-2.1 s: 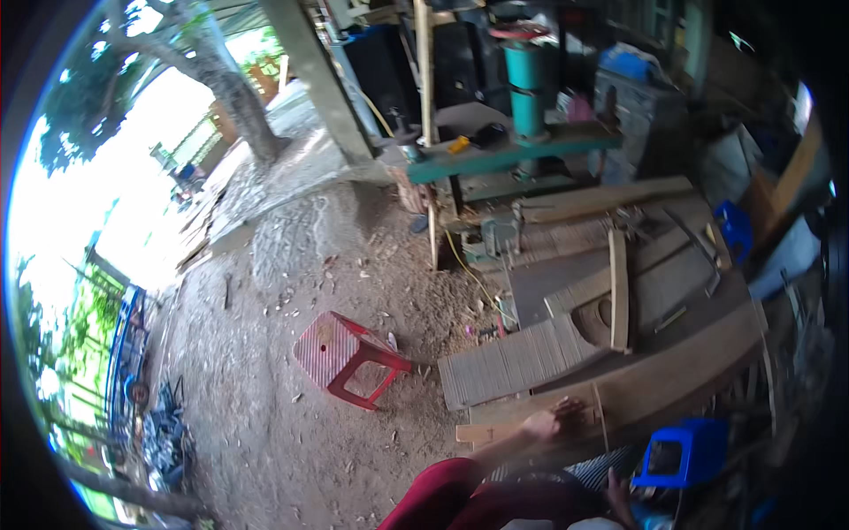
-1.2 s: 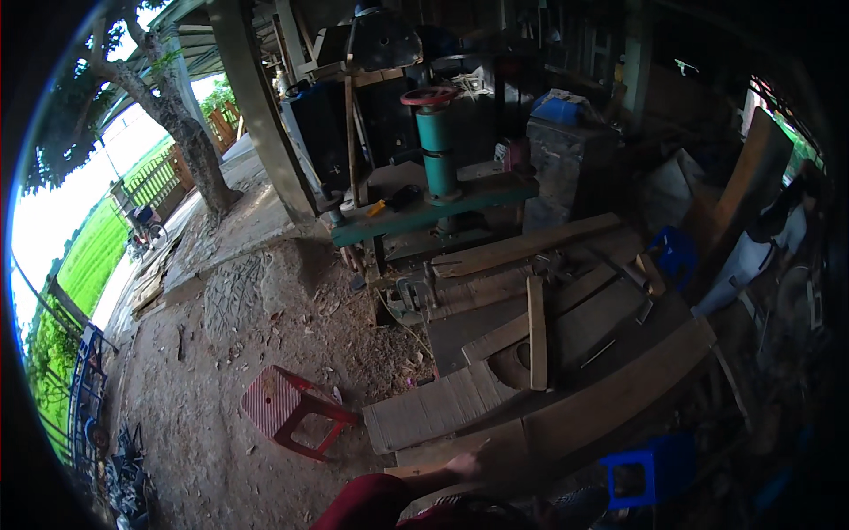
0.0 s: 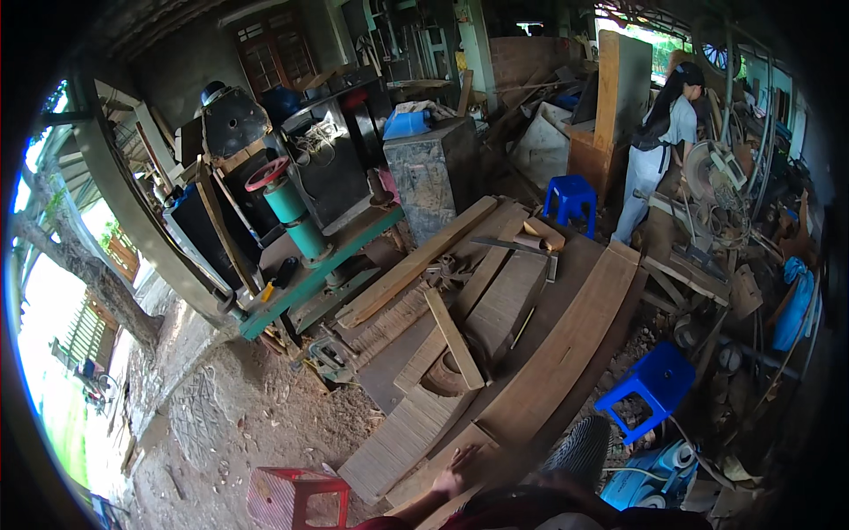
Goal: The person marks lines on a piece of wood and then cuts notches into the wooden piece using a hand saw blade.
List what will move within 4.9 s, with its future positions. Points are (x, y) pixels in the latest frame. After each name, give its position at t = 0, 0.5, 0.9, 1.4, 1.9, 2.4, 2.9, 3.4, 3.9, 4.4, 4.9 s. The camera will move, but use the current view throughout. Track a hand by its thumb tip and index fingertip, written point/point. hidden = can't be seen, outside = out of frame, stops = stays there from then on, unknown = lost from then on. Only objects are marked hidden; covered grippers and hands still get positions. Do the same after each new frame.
hand saw blade: (488, 436) (480, 437) (481, 438) (474, 445) (475, 442) stops
left hand: (457, 477)/(454, 462) (466, 481)/(469, 463) (479, 482)/(484, 460) (468, 482)/(476, 462) (477, 480)/(481, 460) (458, 476)/(464, 459) (468, 475)/(474, 456) stops
right hand: (533, 476)/(544, 487) (529, 475)/(534, 478) (528, 476)/(534, 479) (525, 480)/(531, 484) (523, 479)/(527, 484) stops

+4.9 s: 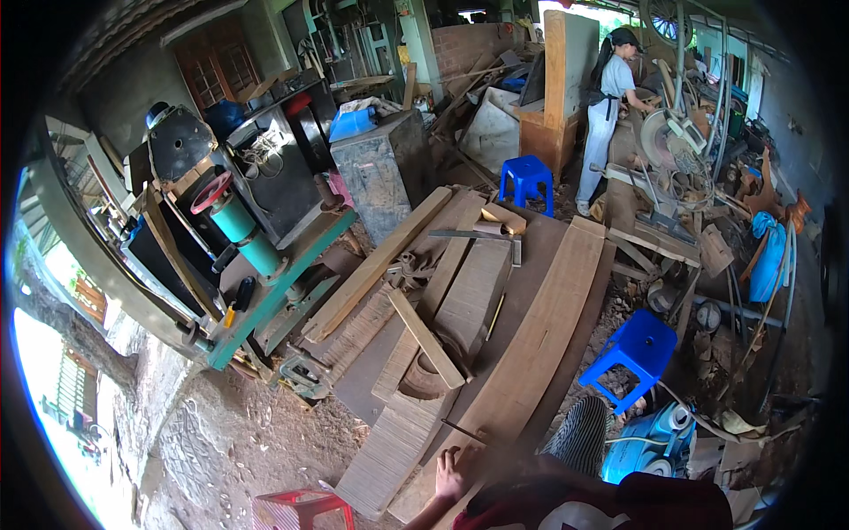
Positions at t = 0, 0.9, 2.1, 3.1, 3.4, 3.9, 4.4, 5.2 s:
small notched wooden strip: (458, 506) (457, 505) (457, 508) (449, 470) (448, 469) (447, 489) (445, 489) (450, 484)
hand saw blade: (466, 433) (466, 432) (470, 434) (477, 444) (477, 443) (491, 446) (502, 423) (508, 411)
right hand: (520, 464)/(524, 470) (520, 463)/(524, 467) (520, 463)/(526, 472) (512, 464)/(518, 472) (511, 464)/(518, 471) (524, 463)/(530, 467) (531, 455)/(536, 464) (541, 453)/(543, 471)

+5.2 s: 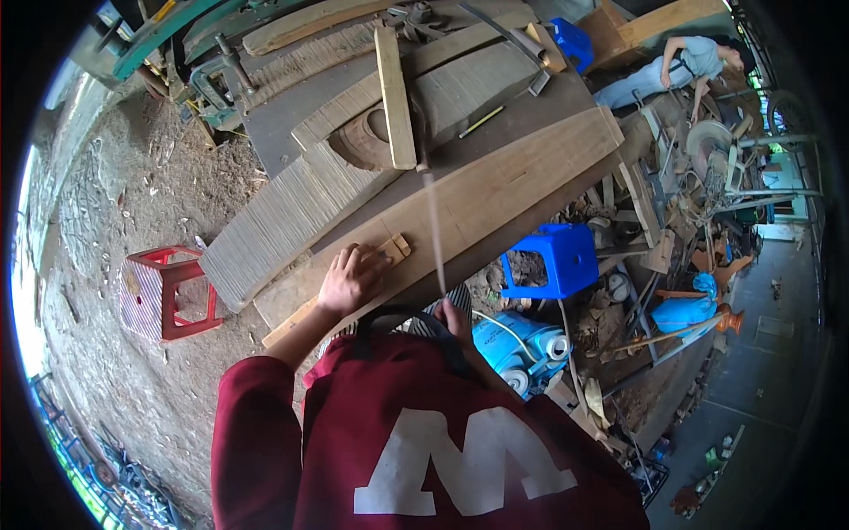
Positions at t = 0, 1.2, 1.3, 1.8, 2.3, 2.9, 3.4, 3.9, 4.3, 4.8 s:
small notched wooden strip: (336, 291) (351, 304) (349, 306) (373, 297) (367, 307) (370, 309) (365, 314) (366, 315) (364, 311) (367, 298)
hand saw blade: (435, 232) (402, 232) (392, 231) (377, 241) (367, 223) stops
left hand: (377, 283)/(388, 260) (384, 274)/(386, 249) (382, 272)/(382, 247) (389, 265)/(380, 245) (380, 263)/(371, 243) (386, 261)/(377, 244) (381, 261)/(372, 242) (380, 260)/(364, 242) stops
right hand: (447, 300)/(438, 321) (452, 257)/(459, 279) (449, 251)/(459, 272) (436, 237)/(453, 252) (419, 223)/(440, 240) (421, 220)/(445, 238) (417, 216)/(442, 240) stops

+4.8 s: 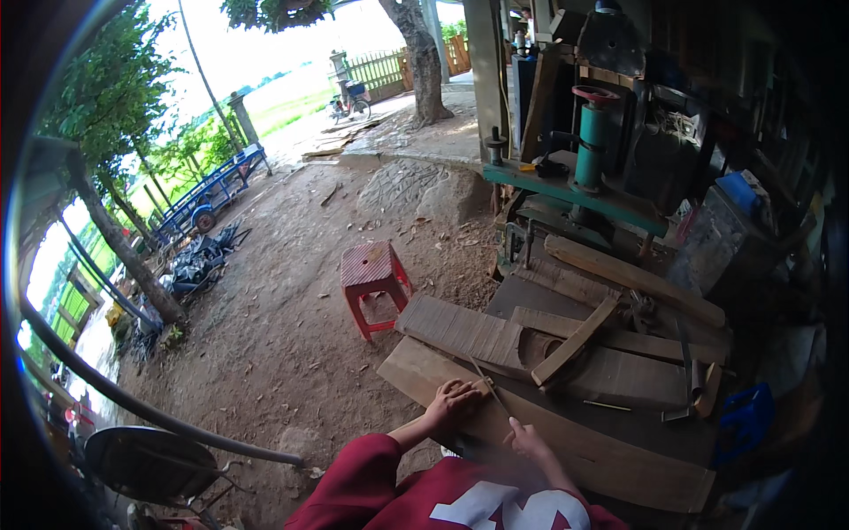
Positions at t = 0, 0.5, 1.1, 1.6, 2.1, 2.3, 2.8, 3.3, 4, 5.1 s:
small notched wooden strip: (438, 413) (443, 400) (470, 387) (458, 388) (434, 415) stops
hand saw blade: (492, 388) (483, 384) (480, 385) (475, 389) (487, 390) (486, 388) (487, 390) (490, 390) (487, 388) (494, 396)
right hand: (513, 419)/(505, 444) (497, 411)/(491, 438) (491, 409)/(486, 437) (484, 408)/(482, 436) (507, 418)/(503, 443) (507, 417)/(504, 443) (507, 420)/(503, 444) (510, 417)/(505, 441) (508, 418)/(502, 444) (524, 427)/(526, 455)

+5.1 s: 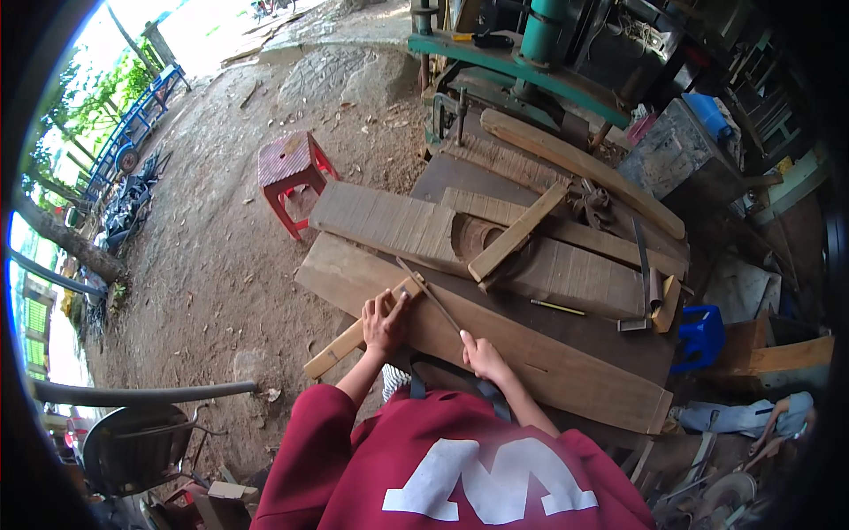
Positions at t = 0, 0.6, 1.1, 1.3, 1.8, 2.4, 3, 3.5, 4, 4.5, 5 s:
small notched wooden strip: (362, 329) (365, 326) (363, 328) (367, 325) (376, 317) (380, 315) (373, 315) (369, 320) stops
hand saw blade: (430, 295) (424, 284) (432, 290) (430, 277) (441, 281) (453, 289) (446, 281) (441, 285) (435, 280) (444, 310) (406, 271)
left hand: (401, 313)/(406, 293) (402, 313)/(409, 294) (406, 316)/(413, 293) (411, 311)/(417, 289) (424, 315)/(428, 290) (431, 319)/(438, 294) (419, 309)/(423, 283) (414, 312)/(420, 286) (410, 309)/(415, 285) (410, 313)/(414, 286) (409, 317)/(414, 293)
right hand: (466, 333)/(471, 364) (456, 319)/(463, 350) (464, 326)/(471, 356) (463, 306)/(471, 340) (473, 311)/(478, 345) (491, 313)/(479, 343) (475, 309)/(470, 339) (472, 312)/(475, 334) (461, 308)/(467, 318) (466, 344)/(478, 352) (430, 311)/(443, 323)

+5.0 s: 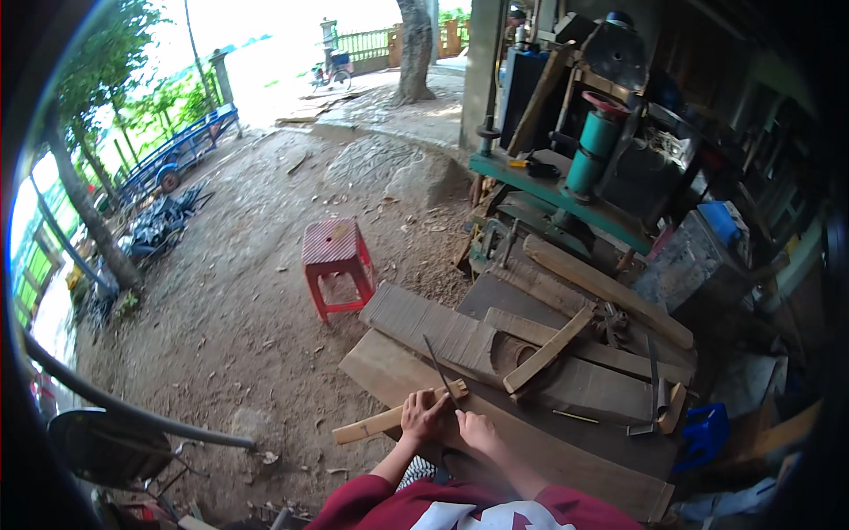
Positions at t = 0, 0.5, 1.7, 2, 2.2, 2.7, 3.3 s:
hand saw blade: (442, 374) (470, 416) (442, 389) (444, 388) (443, 388) (462, 381) (462, 380)
right hand: (460, 412)/(468, 424) (493, 445)/(495, 458) (468, 422)/(474, 437) (470, 424)/(472, 438) (470, 422)/(471, 441) (481, 418)/(474, 440) (482, 417)/(473, 439)

